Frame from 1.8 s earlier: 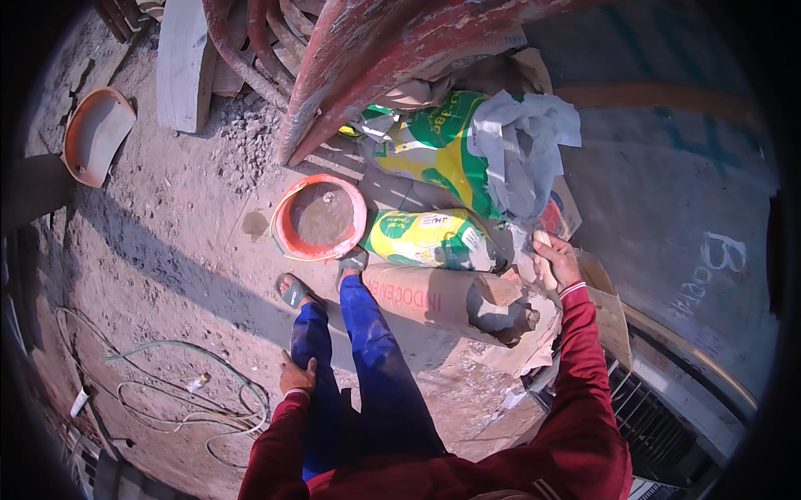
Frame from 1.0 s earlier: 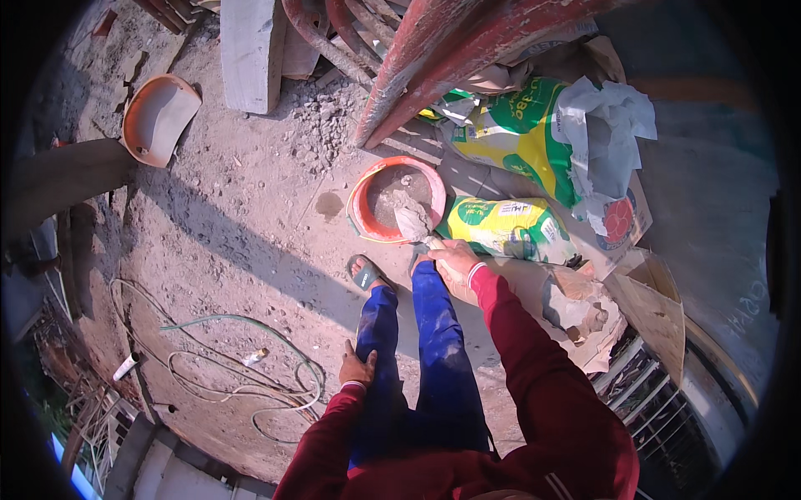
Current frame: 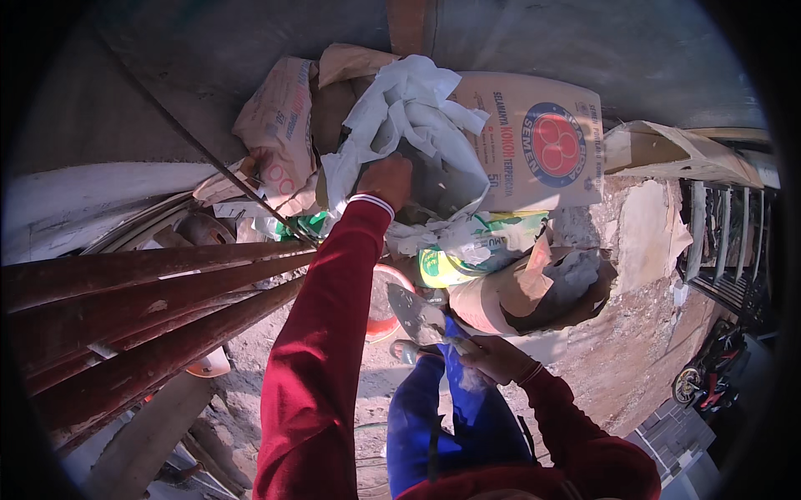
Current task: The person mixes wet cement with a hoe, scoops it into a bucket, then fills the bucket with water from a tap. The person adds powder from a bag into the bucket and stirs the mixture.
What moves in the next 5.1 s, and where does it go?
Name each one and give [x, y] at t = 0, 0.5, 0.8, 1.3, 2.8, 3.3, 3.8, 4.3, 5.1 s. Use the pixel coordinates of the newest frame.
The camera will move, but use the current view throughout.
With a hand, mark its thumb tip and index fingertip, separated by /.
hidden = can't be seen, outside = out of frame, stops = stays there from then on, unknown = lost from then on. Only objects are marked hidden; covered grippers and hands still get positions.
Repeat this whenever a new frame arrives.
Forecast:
metal trowel with wooden handle: [427, 322] [488, 332] [532, 302] [428, 185] [432, 198] [430, 198] [450, 269] [391, 310] [383, 310]
large green and yellow powder bag with torn white liner: [407, 150] [406, 171] [403, 171] [404, 159] [407, 174] [410, 164] [414, 165] [414, 180] [418, 201]
left hand: [401, 176]/[404, 164] [384, 226]/[386, 223] [381, 221]/[378, 217] [379, 228]/[374, 229] [341, 215]/[338, 225] [342, 208]/[335, 214] [341, 198]/[331, 198] [333, 198]/[326, 199] [343, 196]/[336, 200]
right hand: [462, 359]/[465, 359] [520, 380]/[519, 381] [559, 364]/[559, 359] [466, 217]/[465, 198] [431, 218]/[429, 208] [465, 217]/[468, 218] [498, 320]/[495, 308] [410, 330]/[416, 320] [410, 312]/[405, 300]

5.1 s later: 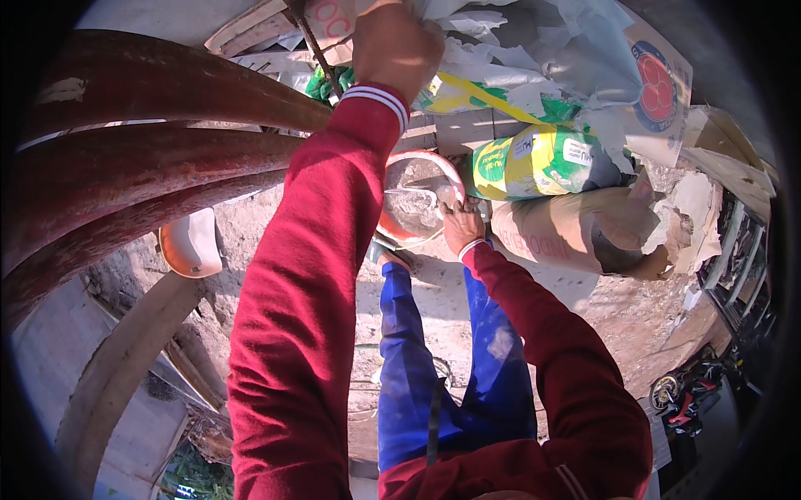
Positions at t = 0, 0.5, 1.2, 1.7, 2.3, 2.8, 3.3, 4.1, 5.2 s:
metal trowel with wooden handle: [422, 210] [647, 109] hidden hidden hidden [502, 82] [612, 103] [421, 231] [466, 262]
large green and yellow powder bag with torn white liner: [519, 69] [521, 31] [508, 23] [522, 30] [527, 36] [517, 35] [528, 21] [487, 56] [487, 56]
left hand: [435, 21]/[420, 27] [427, 36]/[413, 44] [434, 39]/[426, 55] [437, 45]/[430, 61] [450, 41]/[441, 58] [436, 39]/[426, 56] [449, 21]/[426, 8] [429, 385]/[413, 377] [438, 379]/[420, 372]
right hand: [455, 218]/[450, 203] [680, 223]/[687, 179] [478, 60]/[483, 38] [492, 92]/[489, 81] [500, 96]/[499, 96] [508, 92]/[503, 86] [646, 125]/[633, 109] [446, 251]/[447, 250] [479, 269]/[479, 271]

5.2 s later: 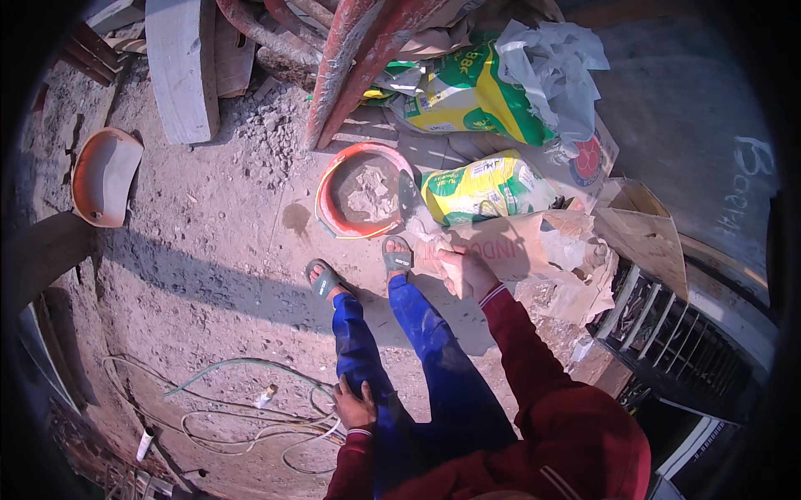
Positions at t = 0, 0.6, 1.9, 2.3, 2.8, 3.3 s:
metal trowel with wooden handle: [432, 240] [542, 150] hidden hidden hidden hidden
left hand: [365, 383]/[341, 377] [337, 386]/[315, 381] [234, 429]/[241, 422] [185, 436]/[190, 429] [142, 442]/[144, 436] [124, 425]/[126, 420]
right hand: [443, 250]/[437, 255] [509, 193]/[506, 196] [109, 341]/[114, 340] [85, 366]/[88, 362] [79, 354]/[84, 350] [44, 357]/[47, 355]

